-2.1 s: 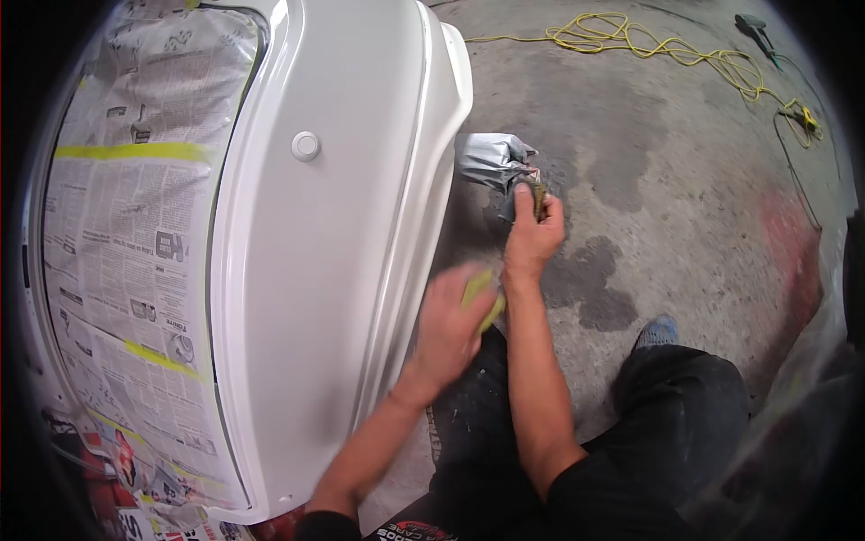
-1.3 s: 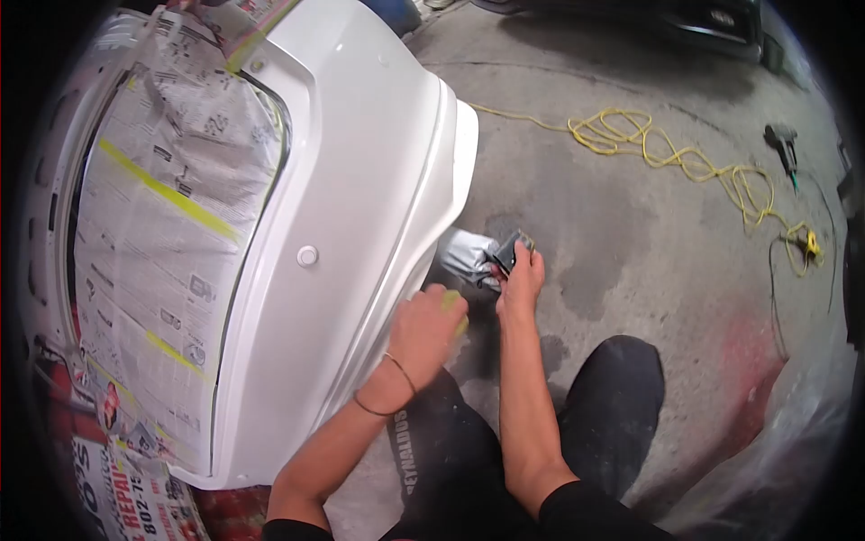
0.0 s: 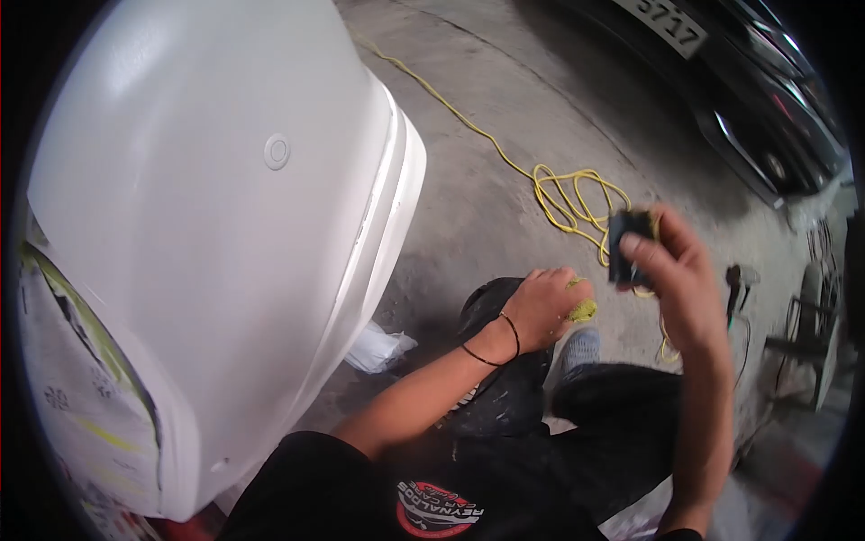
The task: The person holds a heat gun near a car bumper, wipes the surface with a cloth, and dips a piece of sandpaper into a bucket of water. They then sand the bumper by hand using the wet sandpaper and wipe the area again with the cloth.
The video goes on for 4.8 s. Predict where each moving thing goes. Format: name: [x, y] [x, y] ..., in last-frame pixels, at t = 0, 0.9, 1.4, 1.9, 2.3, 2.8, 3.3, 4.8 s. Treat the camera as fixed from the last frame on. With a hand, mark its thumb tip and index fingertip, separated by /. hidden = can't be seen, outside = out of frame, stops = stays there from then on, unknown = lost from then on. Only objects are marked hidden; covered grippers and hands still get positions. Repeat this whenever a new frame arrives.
folded dark gray sandpaper: [630, 246] [476, 205] [523, 251] [533, 250] [443, 207] [412, 202] [419, 200] [409, 211]
yellow cloth: [581, 304] [563, 295] [552, 290] [569, 311] [576, 349] [579, 369] [568, 375] [581, 376]
left hand: [569, 318]/[583, 298] [638, 341]/[631, 334] [590, 289]/[581, 283] [601, 339]/[599, 319] [612, 373]/[612, 356] [618, 379]/[614, 371] [615, 368]/[603, 367] [622, 385]/[615, 377]
right hand: [628, 241]/[624, 227] [463, 192]/[465, 197] [505, 244]/[512, 243] [521, 247]/[528, 246] [429, 199]/[434, 197] [397, 197]/[404, 198] [405, 200]/[411, 199] [397, 205]/[409, 203]

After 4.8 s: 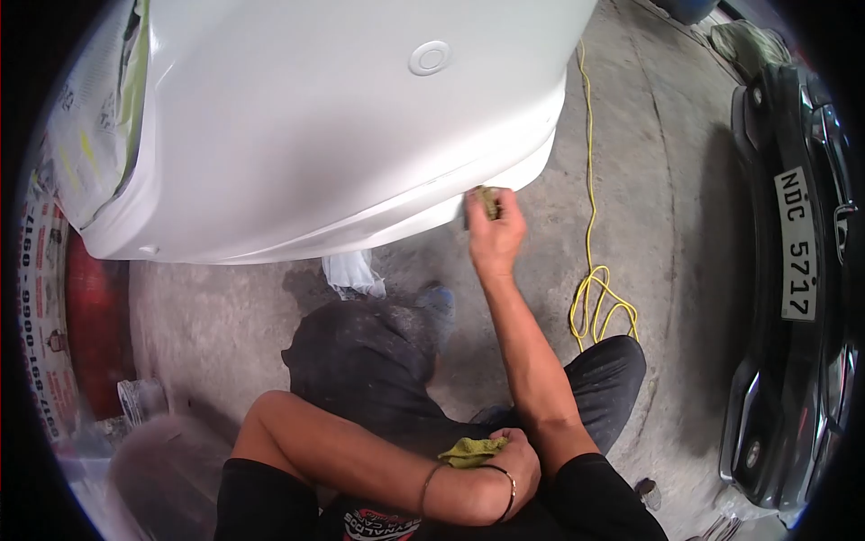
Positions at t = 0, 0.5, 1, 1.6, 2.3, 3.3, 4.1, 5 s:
folded dark gray sandpaper: [482, 204] [547, 196] [545, 264] [539, 266] [553, 265] [533, 250] [548, 257] [557, 268]
yellow cloth: [472, 452] [472, 415] [478, 401] [472, 397] [550, 508] [517, 468] [484, 433] [529, 276]
left hand: [491, 489]/[492, 478] [503, 464]/[502, 453] [480, 441]/[490, 428] [478, 435]/[483, 425] [543, 535]/[582, 528] outside [523, 451]/[496, 418] [545, 263]/[530, 257]
right hand: [479, 191]/[489, 199] [553, 193]/[556, 179] [553, 257]/[548, 259] [551, 271]/[537, 242] [565, 270]/[551, 248] [541, 252]/[533, 244] [562, 263]/[564, 227] [578, 261]/[548, 259]

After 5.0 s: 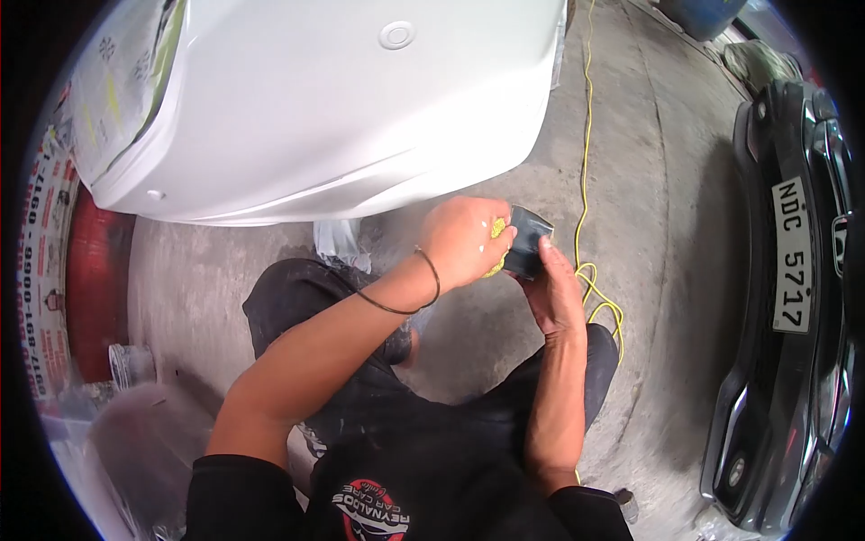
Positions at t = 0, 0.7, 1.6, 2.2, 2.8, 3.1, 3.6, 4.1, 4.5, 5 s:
folded dark gray sandpaper: [527, 242] [494, 263] [504, 218] [482, 175] [501, 170] [468, 179] [474, 174] [499, 167] [464, 178] [467, 176]
yellow cloth: [497, 246] [458, 341] [451, 384] [438, 418] [446, 403] [445, 405] [436, 408] [441, 407] [441, 404] [425, 418]
left hand: [514, 234]/[500, 229] [493, 403]/[493, 395] [463, 448]/[475, 438] [457, 474]/[456, 461] [452, 470]/[458, 457] [453, 470]/[459, 457] [455, 469]/[453, 460] [457, 468]/[456, 458] [459, 467]/[459, 458] [445, 468]/[441, 460]
right hand: [548, 235]/[520, 234] [509, 250]/[492, 245] [512, 218]/[508, 198] [458, 198]/[453, 167] [479, 191]/[477, 156] [463, 195]/[453, 167] [465, 202]/[442, 169] [477, 185]/[463, 155] [472, 202]/[445, 167] [463, 202]/[445, 170]

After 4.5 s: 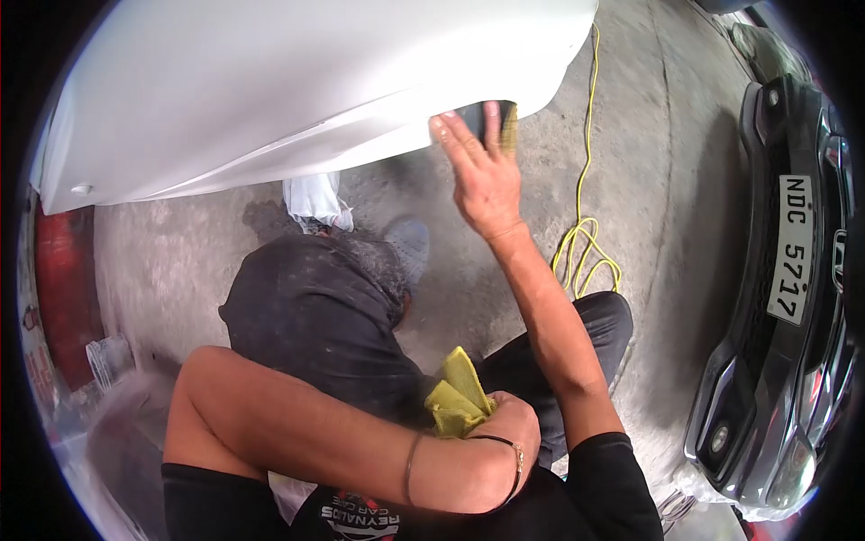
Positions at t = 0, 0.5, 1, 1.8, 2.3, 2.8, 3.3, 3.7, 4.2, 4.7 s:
folded dark gray sandpaper: [480, 123] [485, 120] [510, 117] [465, 131] [516, 115] [539, 108] [502, 117] [498, 122] [452, 141] [477, 142]
yellow cloth: [458, 396] [441, 413] [453, 410] [469, 409] [466, 405] [473, 409] [471, 413] [463, 414] [473, 399] [456, 389]
left hand: [487, 466]/[483, 455] [471, 469]/[465, 459] [479, 471]/[475, 459] [496, 475]/[492, 462] [497, 469]/[490, 454] [501, 473]/[495, 458] [501, 481]/[493, 468] [492, 478]/[487, 466] [493, 471]/[490, 458] [477, 460]/[476, 448]
right hand: [486, 151]/[459, 108] [476, 151]/[459, 111] [498, 144]/[477, 106] [467, 159]/[435, 118] [505, 142]/[485, 102] [519, 139]/[497, 95] [489, 144]/[464, 102] [474, 146]/[462, 107] [446, 171]/[422, 134] [473, 124]/[478, 127]

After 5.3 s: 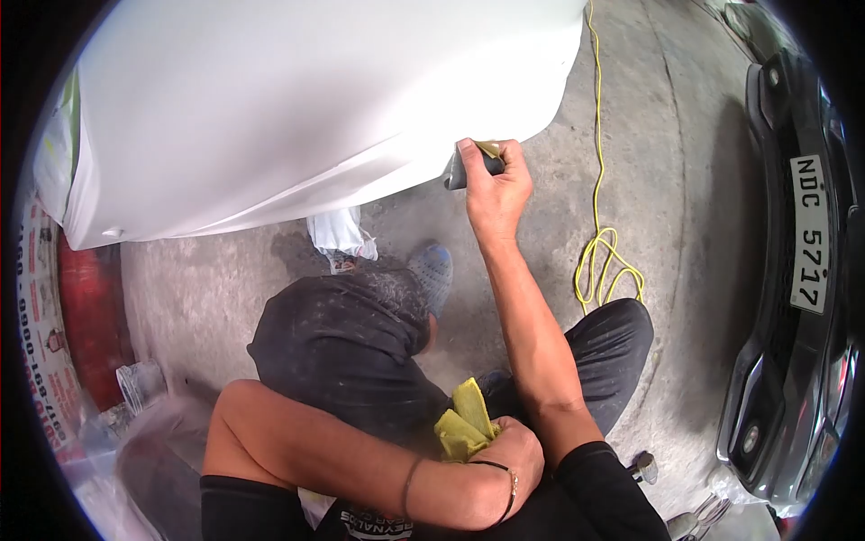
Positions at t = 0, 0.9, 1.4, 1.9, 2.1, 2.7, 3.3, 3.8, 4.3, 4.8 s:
folded dark gray sandpaper: [476, 162] [497, 158] [511, 153] [504, 151] [497, 153] [493, 159] [483, 167] [476, 168] [626, 232] [617, 220]
yellow cloth: [465, 422] [474, 422] [476, 422] [476, 423] [477, 422] [482, 413] [480, 426] [476, 392] [578, 107] [467, 163]
left hand: [491, 489]/[495, 472] [502, 483]/[500, 471] [500, 485]/[504, 466] [510, 477]/[505, 466] [511, 473]/[508, 462] [508, 467]/[510, 450] [506, 480]/[510, 463] [513, 435]/[514, 419] [582, 172]/[596, 165] [450, 206]/[456, 199]
right hand: [468, 147]/[478, 145] [496, 135]/[502, 140] [494, 136]/[500, 137] [504, 130]/[507, 133] [487, 132]/[493, 132] [494, 138]/[499, 138] [475, 151]/[484, 151] [465, 155]/[476, 156] [627, 216]/[630, 222] [624, 200]/[616, 208]

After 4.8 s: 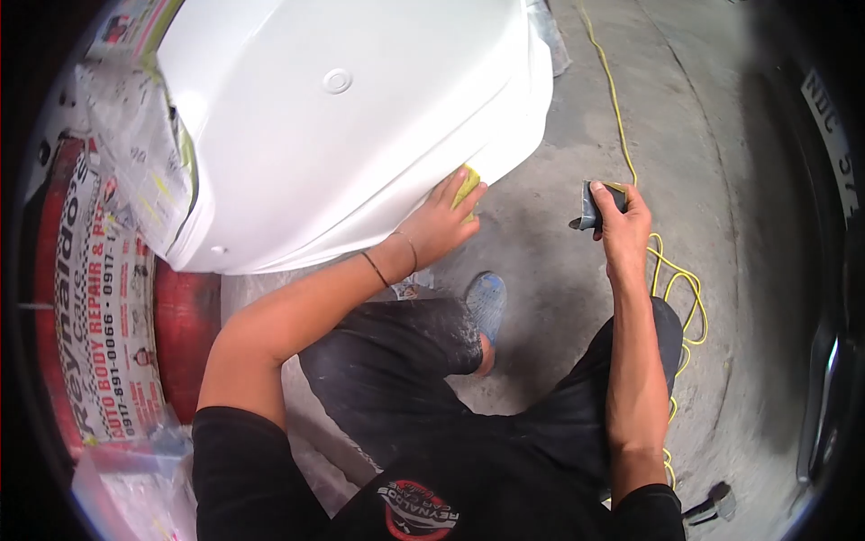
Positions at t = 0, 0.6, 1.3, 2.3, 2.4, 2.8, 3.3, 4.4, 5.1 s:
folded dark gray sandpaper: [600, 204] [519, 195] [514, 159] [511, 159] [486, 177] [515, 157] [582, 138] [658, 148] [657, 159]
yellow cloth: [466, 189] [478, 310] [486, 448] [501, 394] [515, 388] [517, 390] [515, 372] [588, 302] [604, 207]
left hand: [459, 225]/[464, 219] [488, 350]/[497, 334] [508, 479]/[512, 468] [510, 438]/[519, 426] [512, 429]/[521, 422] [511, 421]/[517, 419] [521, 404]/[524, 401] [607, 304]/[603, 297] [621, 152]/[644, 171]
right hand: [597, 183]/[598, 195] [522, 210]/[523, 195] [510, 182]/[485, 159] [507, 184]/[481, 160] [488, 203]/[456, 183] [508, 184]/[484, 161] [565, 159]/[552, 128] [664, 141]/[657, 141] [672, 188]/[653, 193]

